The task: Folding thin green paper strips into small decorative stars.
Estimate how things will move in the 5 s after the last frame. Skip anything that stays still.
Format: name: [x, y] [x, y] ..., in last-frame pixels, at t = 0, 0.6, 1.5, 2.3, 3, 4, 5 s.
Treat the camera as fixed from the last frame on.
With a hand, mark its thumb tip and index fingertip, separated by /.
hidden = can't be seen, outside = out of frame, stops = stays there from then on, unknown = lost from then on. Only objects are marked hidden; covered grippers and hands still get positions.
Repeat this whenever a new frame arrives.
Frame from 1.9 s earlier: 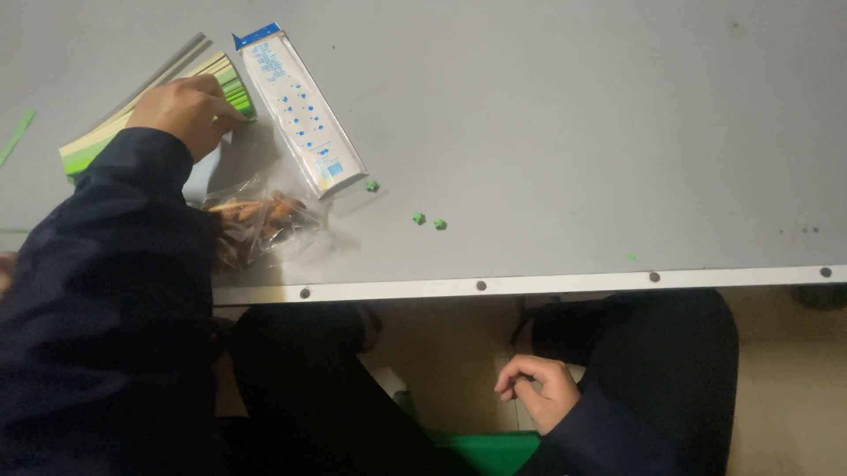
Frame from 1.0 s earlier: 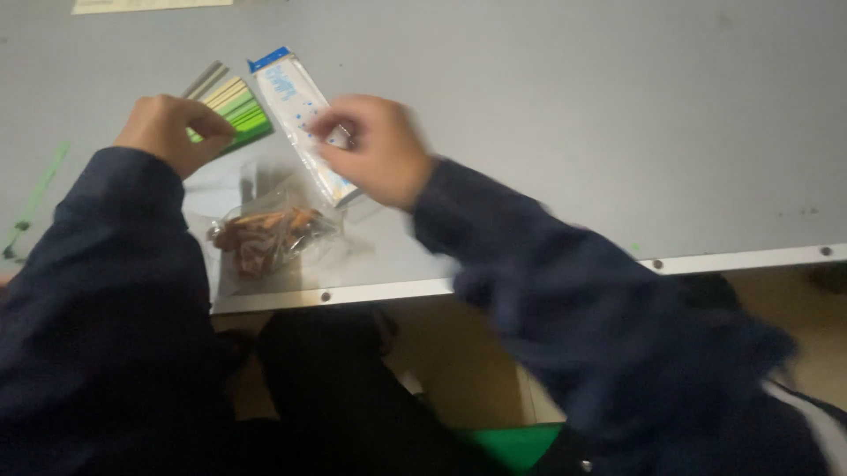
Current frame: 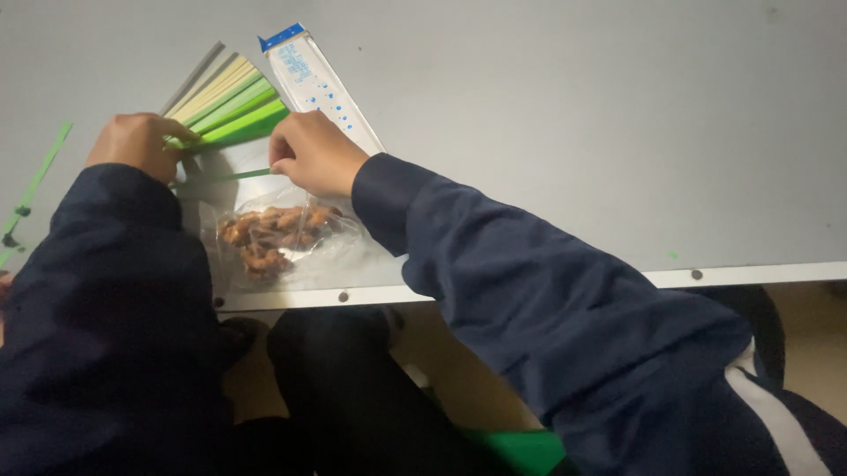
single green paper strip: [225, 177] [254, 159] [383, 109] [522, 235] [525, 248] [551, 227] [596, 254]
bundle of green and cream paper strips: [205, 119] [197, 110] [195, 119] [190, 152] stops
left hand: [175, 155]/[194, 140] [155, 140]/[171, 138] [216, 77]/[205, 78] [554, 267]/[556, 228] [594, 239]/[585, 230] [555, 225]/[565, 232] [577, 263]/[588, 248]
right hand: [275, 164]/[278, 174] [336, 126]/[336, 132] [441, 112]/[445, 116] [614, 254]/[601, 240] [608, 262]/[573, 219] [637, 233]/[617, 214] [607, 266]/[605, 253]

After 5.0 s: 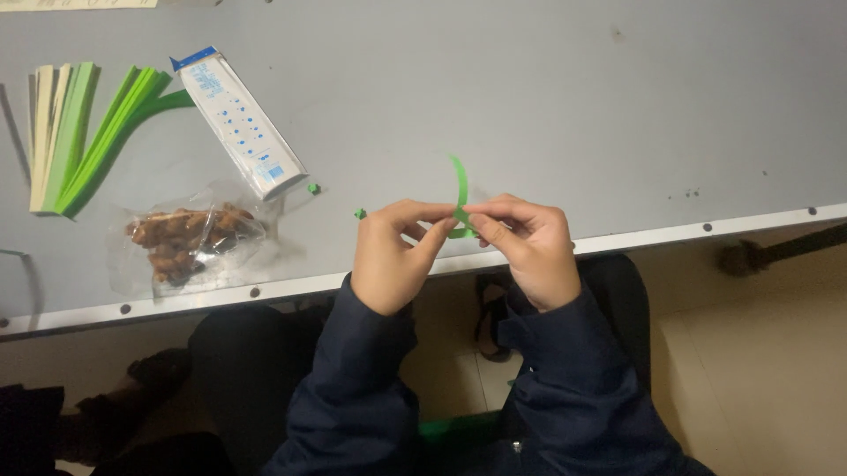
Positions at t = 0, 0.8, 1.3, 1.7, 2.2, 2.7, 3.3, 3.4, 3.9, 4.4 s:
single green paper strip: [462, 212] [472, 212] [475, 214] [480, 211] [478, 212] [480, 211] [480, 212] stops
left hand: [448, 221]/[455, 207] [468, 216]/[468, 219] [466, 210]/[466, 210] [476, 227]/[479, 188] [462, 227]/[475, 204] [478, 227]/[473, 200] [478, 213]/[473, 207] [483, 218]/[476, 209] [480, 220]/[468, 214] [469, 222]/[462, 222]
right hand: [469, 219]/[469, 210] [460, 219]/[465, 205] [475, 217]/[476, 209] [479, 215]/[481, 207] [479, 213]/[483, 211] [481, 207]/[486, 203] [476, 211]/[485, 207] [472, 212]/[482, 209] stops

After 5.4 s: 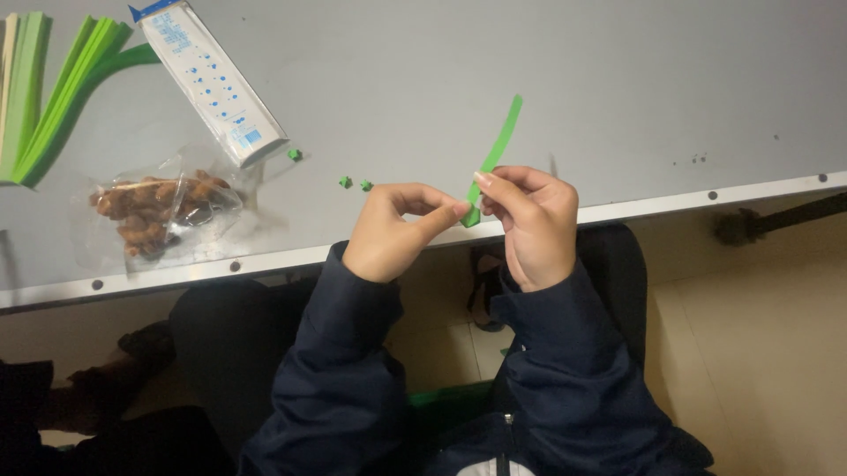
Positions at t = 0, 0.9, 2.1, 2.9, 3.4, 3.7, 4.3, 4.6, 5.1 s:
single green paper strip: [475, 197] [453, 175] [463, 191] [462, 183] [472, 184] [474, 187] [482, 188] [478, 190] [480, 210]
left hand: [467, 206]/[465, 209] [448, 173]/[445, 176] [461, 196]/[464, 195] [465, 198]/[463, 192] [474, 196]/[473, 194] [477, 196]/[474, 193] [484, 201]/[476, 197] [475, 200]/[471, 198] [473, 211]/[471, 211]
right hand: [476, 175]/[483, 177] [462, 196]/[472, 167] [458, 214]/[463, 180] [478, 193]/[478, 195] [483, 191]/[485, 196] [486, 194]/[485, 196] [489, 198]/[493, 202] [490, 197]/[490, 200] [479, 191]/[472, 203]

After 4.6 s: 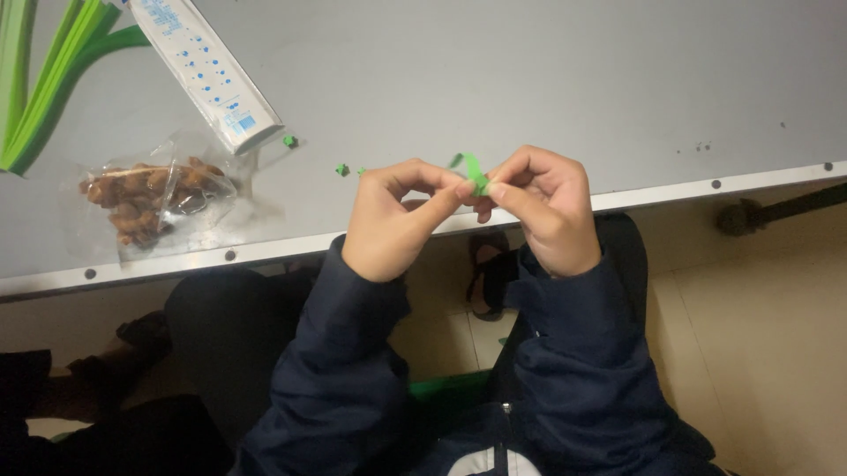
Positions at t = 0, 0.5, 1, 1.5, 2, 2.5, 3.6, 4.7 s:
single green paper strip: [478, 178] [480, 198] [481, 198] [482, 201] [482, 204] [491, 191] [465, 166] [456, 180]
left hand: [475, 188]/[470, 186] [473, 200]/[471, 200] [473, 206]/[470, 206] [477, 218]/[475, 214] [476, 222]/[475, 215] [488, 208]/[486, 204] [469, 180]/[454, 157] [454, 170]/[451, 170]
right hand: [490, 186]/[490, 189] [479, 179]/[471, 191] [475, 178]/[481, 195] [479, 172]/[480, 184] [476, 174]/[478, 186] [495, 160]/[491, 171] [472, 188]/[477, 165] [470, 194]/[466, 182]

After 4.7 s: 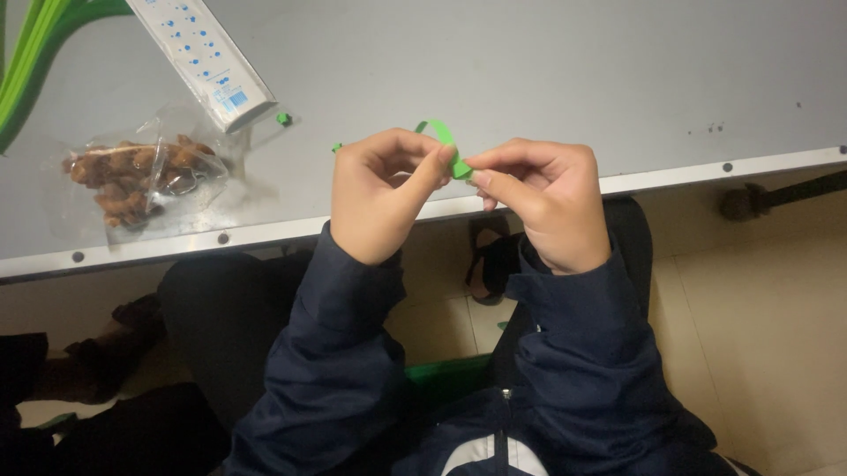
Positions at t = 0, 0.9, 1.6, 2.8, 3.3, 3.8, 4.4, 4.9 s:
single green paper strip: [457, 161] [461, 162] [464, 163] [502, 152] [496, 148] [495, 147] [494, 149] [500, 173]
left hand: [455, 151]/[452, 151] [469, 156]/[465, 154] [475, 166]/[468, 156] [499, 162]/[493, 147] [483, 154]/[483, 141] [477, 156]/[478, 144] [477, 169]/[484, 148] [500, 166]/[496, 167]
right hand: [471, 176]/[468, 164] [480, 174]/[481, 160] [482, 171]/[479, 156] [515, 136]/[523, 142] [509, 140]/[516, 149] [504, 145]/[509, 154] [511, 142]/[519, 151] [502, 147]/[511, 150]

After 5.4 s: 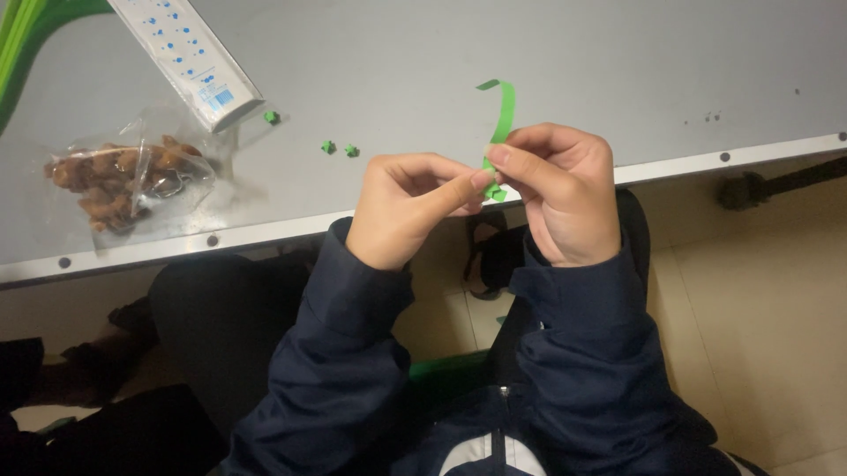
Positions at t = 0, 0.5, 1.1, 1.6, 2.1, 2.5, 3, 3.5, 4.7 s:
single green paper strip: [492, 172] [471, 151] [455, 160] [452, 166] [460, 165] [461, 172] [476, 179] [485, 172] [495, 146]
left hand: [490, 178]/[485, 178] [473, 153]/[464, 150] [459, 153]/[456, 152] [456, 160]/[446, 159] [466, 169]/[461, 166] [473, 183]/[466, 174] [478, 204]/[475, 188] [491, 190]/[491, 182] [495, 171]/[486, 148]
right hand: [489, 148]/[498, 145] [483, 158]/[484, 149] [465, 175]/[471, 153] [467, 173]/[466, 159] [472, 169]/[471, 157] [485, 148]/[475, 152] [462, 165]/[469, 174] [471, 149]/[478, 152] [520, 116]/[516, 137]

